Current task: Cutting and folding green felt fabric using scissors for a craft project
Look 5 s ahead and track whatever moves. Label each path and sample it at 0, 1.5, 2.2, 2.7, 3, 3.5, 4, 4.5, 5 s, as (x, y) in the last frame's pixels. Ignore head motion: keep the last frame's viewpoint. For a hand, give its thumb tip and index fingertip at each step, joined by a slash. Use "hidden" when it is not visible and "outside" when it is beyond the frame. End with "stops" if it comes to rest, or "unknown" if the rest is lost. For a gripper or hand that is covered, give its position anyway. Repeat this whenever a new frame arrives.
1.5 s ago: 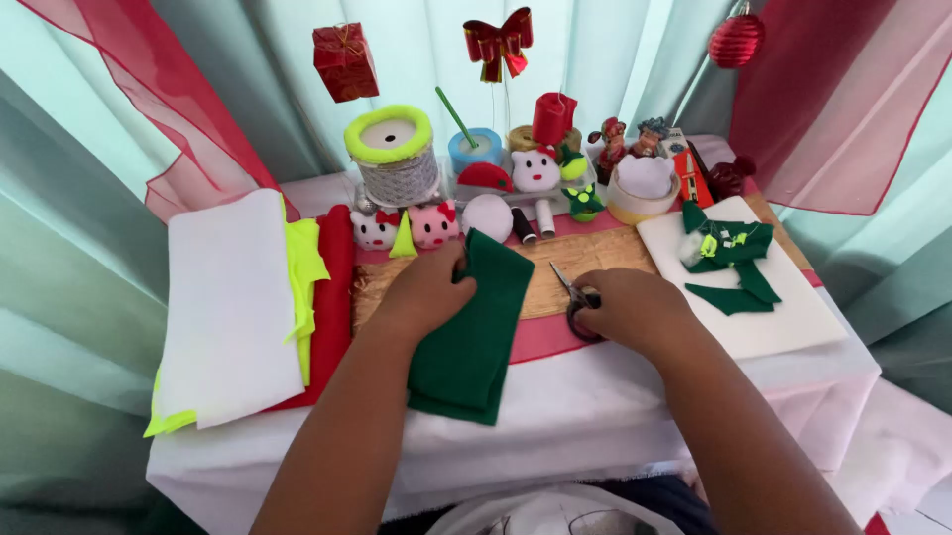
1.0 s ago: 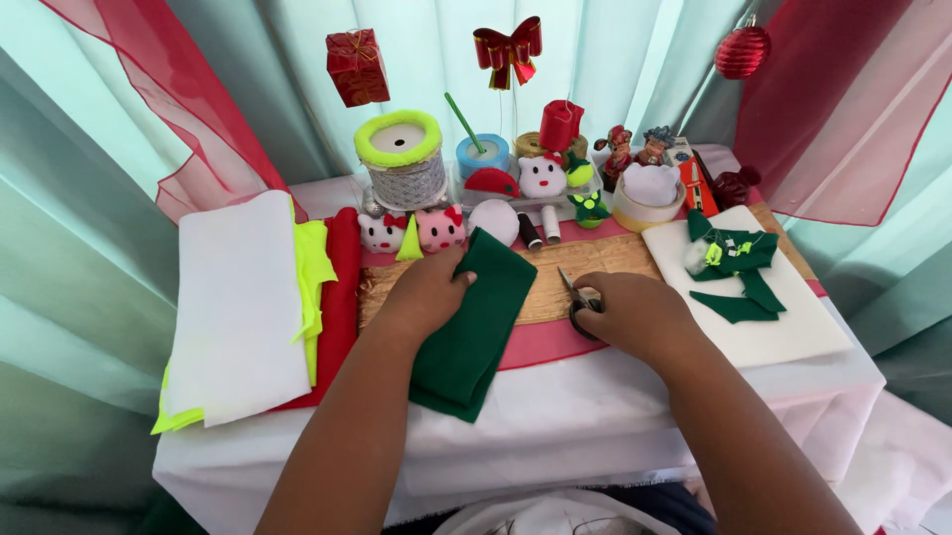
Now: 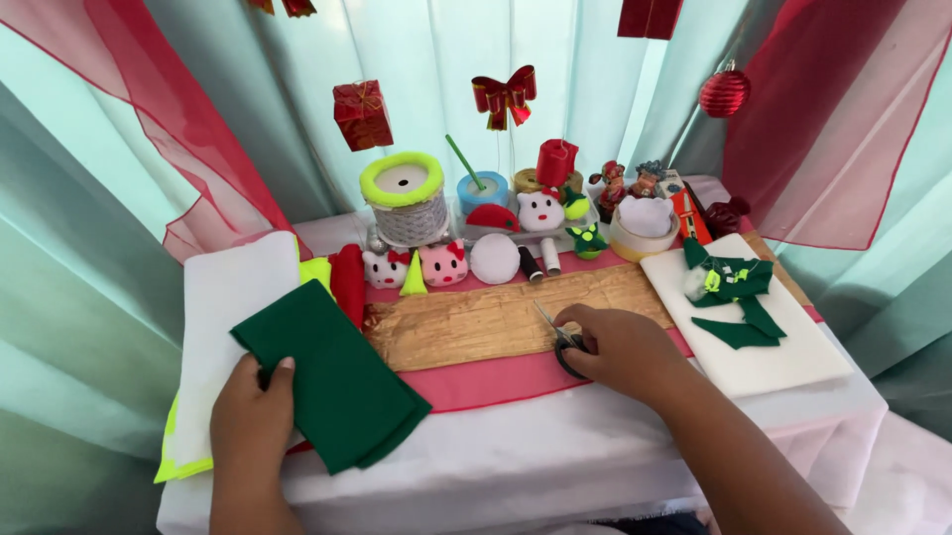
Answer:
long green felt strip: (333, 376) (487, 315) (498, 322) (507, 345) (525, 354) (596, 371) (542, 329) (554, 321) (529, 339)
black-handled scissors: (562, 340) (557, 329) (565, 344) (588, 336) (581, 334) (622, 311) (549, 385) (670, 332) (709, 283)
left hand: (287, 359)/(281, 388) (461, 294)/(454, 284) (463, 293)/(460, 277) (462, 288)/(478, 286) (485, 301)/(475, 262) (605, 444)/(572, 339) (512, 381)/(509, 321) (461, 346)/(469, 329) (359, 352)/(335, 317)
right hand: (574, 351)/(560, 329) (535, 349)/(548, 297) (544, 370)/(557, 316) (559, 368)/(570, 325) (570, 366)/(568, 322) (601, 332)/(613, 305) (541, 401)/(555, 349) (626, 354)/(662, 322) (683, 303)/(715, 278)

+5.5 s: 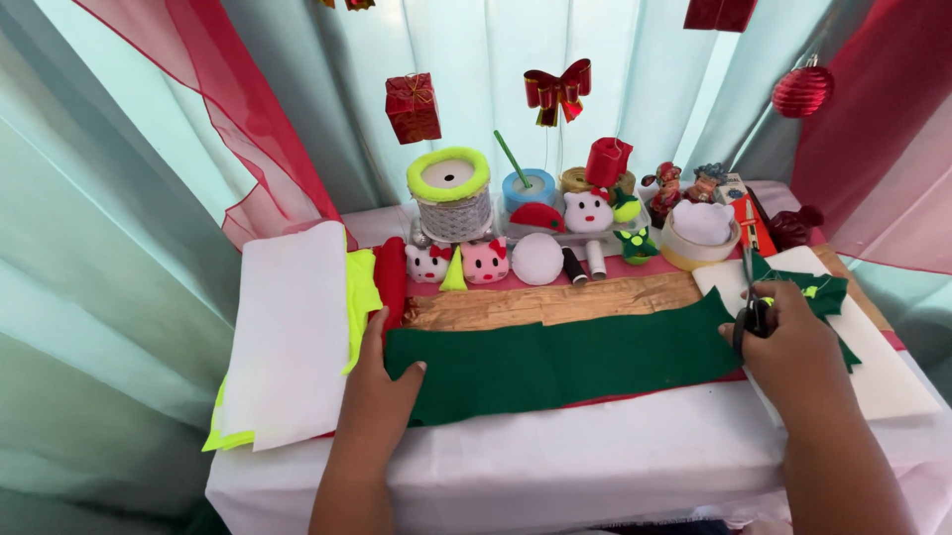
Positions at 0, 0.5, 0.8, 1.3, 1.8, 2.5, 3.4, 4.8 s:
long green felt strip: (558, 364) (558, 365) (554, 355) (546, 353) stops
black-handled scissors: (750, 302) (760, 299) (769, 292) (751, 303) (740, 332) (759, 329) stops
left hand: (417, 365)/(384, 306) (407, 360)/(388, 306) (388, 348)/(379, 312) (399, 350)/(389, 318) (400, 352)/(393, 319) (404, 355)/(396, 318) (391, 363)/(396, 325) (399, 359)/(395, 324)
right hand: (725, 331)/(753, 294) (728, 318)/(759, 292) (726, 309)/(777, 275) (740, 329)/(775, 271) (784, 326)/(767, 309) (693, 362)/(680, 338) (791, 322)/(781, 324) (688, 343)/(684, 330)

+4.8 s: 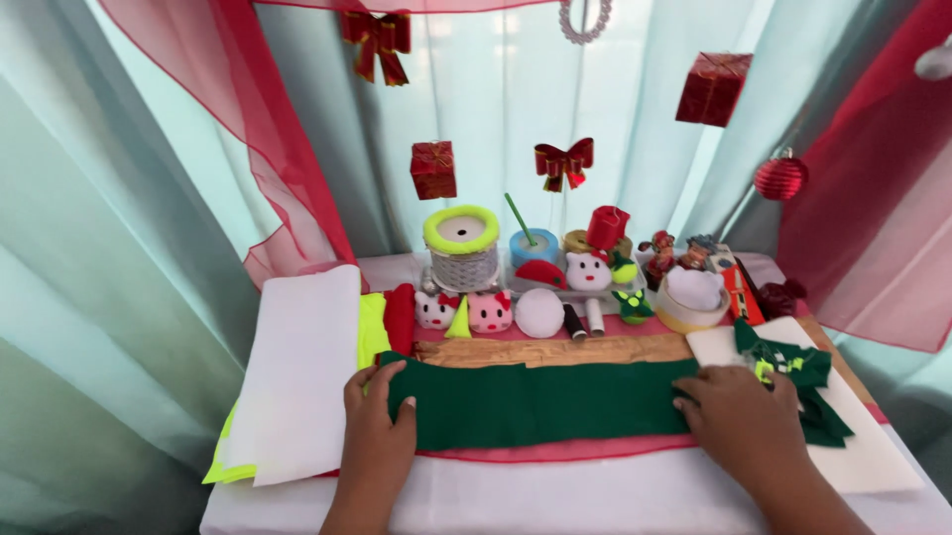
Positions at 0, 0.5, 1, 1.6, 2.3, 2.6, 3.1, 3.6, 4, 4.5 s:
black-handled scissors: (745, 389) (745, 389) (745, 389) (745, 389) (745, 389) (745, 389) (745, 389) (742, 396) (797, 383) (615, 454)
right hand: (683, 402)/(680, 389) (688, 404)/(679, 397) (690, 406)/(680, 396) (719, 395)/(708, 398) (708, 384)/(695, 386) (713, 393)/(696, 388) (705, 412)/(772, 372) (743, 414)/(751, 421) (807, 412)/(800, 381) (614, 484)/(599, 441)

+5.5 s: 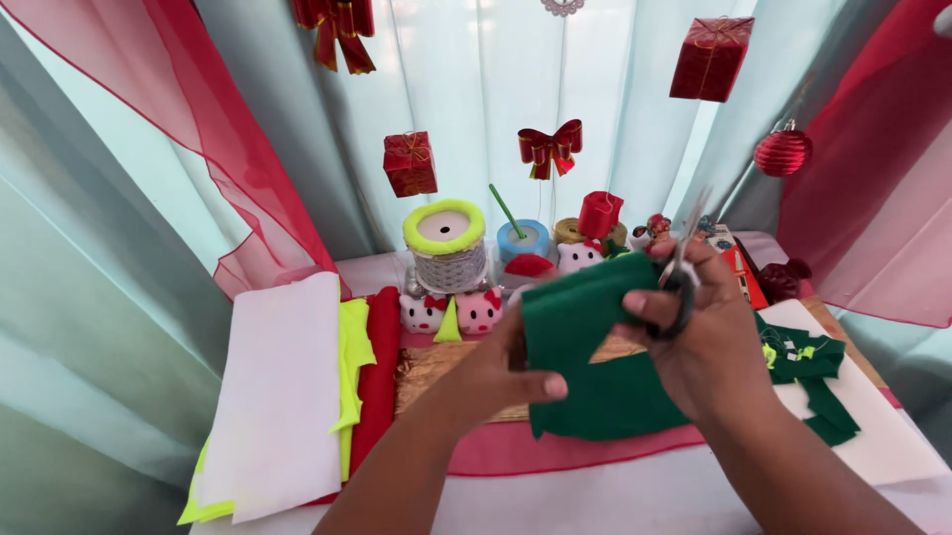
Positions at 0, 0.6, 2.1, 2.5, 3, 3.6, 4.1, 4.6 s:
long green felt strip: (595, 349) (551, 369) (459, 316) (588, 333) (604, 372) (554, 374) (448, 411) (437, 409)
black-handled scissors: (678, 267) (606, 297) (689, 301) (819, 220) (770, 232) (775, 289) (602, 311) (662, 357)
left hand: (564, 378)/(558, 277) (490, 300)/(492, 294) (204, 307)/(233, 267) (257, 340)/(264, 312) (444, 485)/(440, 467) (289, 397)/(263, 351) (537, 386)/(510, 338) (504, 385)/(513, 331)
right hand: (628, 298)/(659, 259) (590, 320)/(590, 272) (686, 340)/(672, 281) (781, 269)/(758, 215) (756, 269)/(746, 222) (760, 322)/(755, 277) (589, 333)/(592, 304) (676, 380)/(672, 374)

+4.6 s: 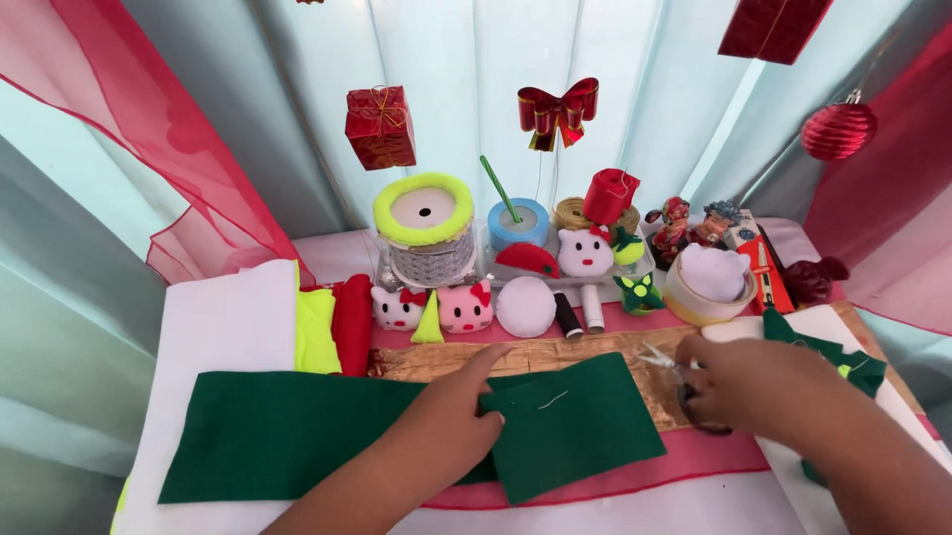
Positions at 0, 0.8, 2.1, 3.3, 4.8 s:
black-handled scissors: (686, 379) (652, 391) stops
left hand: (497, 415)/(509, 343) (539, 428)/(536, 380) (526, 413)/(525, 361) (484, 383)/(509, 351) (475, 404)/(499, 366)
right hand: (699, 405)/(693, 394) (571, 429)/(561, 408) (577, 422)/(566, 408) (855, 263)/(851, 274) (617, 393)/(618, 361)

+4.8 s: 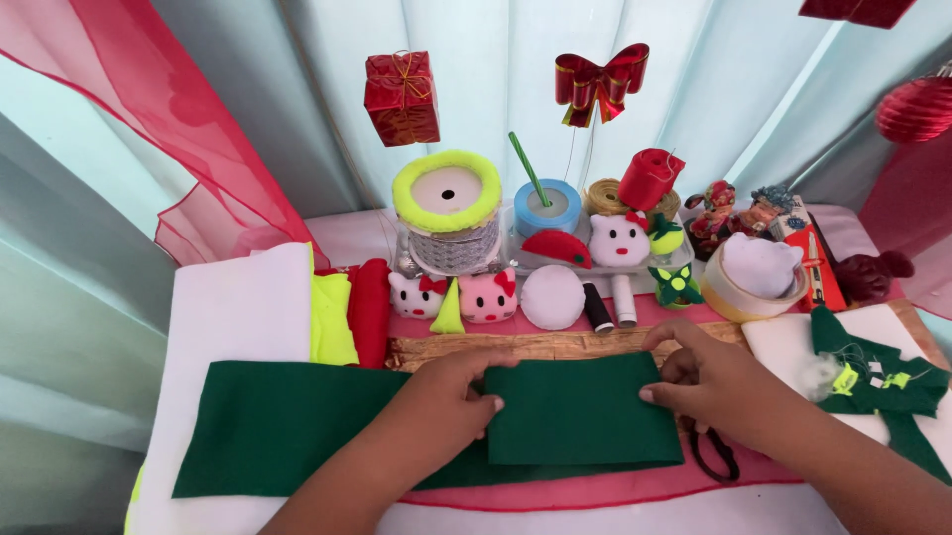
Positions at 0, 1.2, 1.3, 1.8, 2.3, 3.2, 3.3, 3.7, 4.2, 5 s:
long green felt strip: (439, 425) (462, 427) (463, 424) (458, 426) (467, 431) (439, 427) (440, 426) (438, 427) (437, 429) (447, 430)
left hand: (496, 401)/(521, 360) (563, 444)/(579, 393) (565, 448)/(581, 395) (526, 400)/(541, 368) (466, 374)/(473, 382) (553, 444)/(562, 393) (555, 452)/(561, 396) (550, 461)/(554, 400) (544, 457)/(549, 394) (524, 427)/(528, 391)
right hand: (645, 391)/(646, 356) (703, 355)/(685, 353) (681, 356)/(671, 337) (661, 386)/(654, 308) (665, 392)/(634, 312) (650, 427)/(653, 415) (651, 430)/(651, 417) (650, 439)/(642, 419) (661, 439)/(628, 411) (680, 428)/(657, 405)

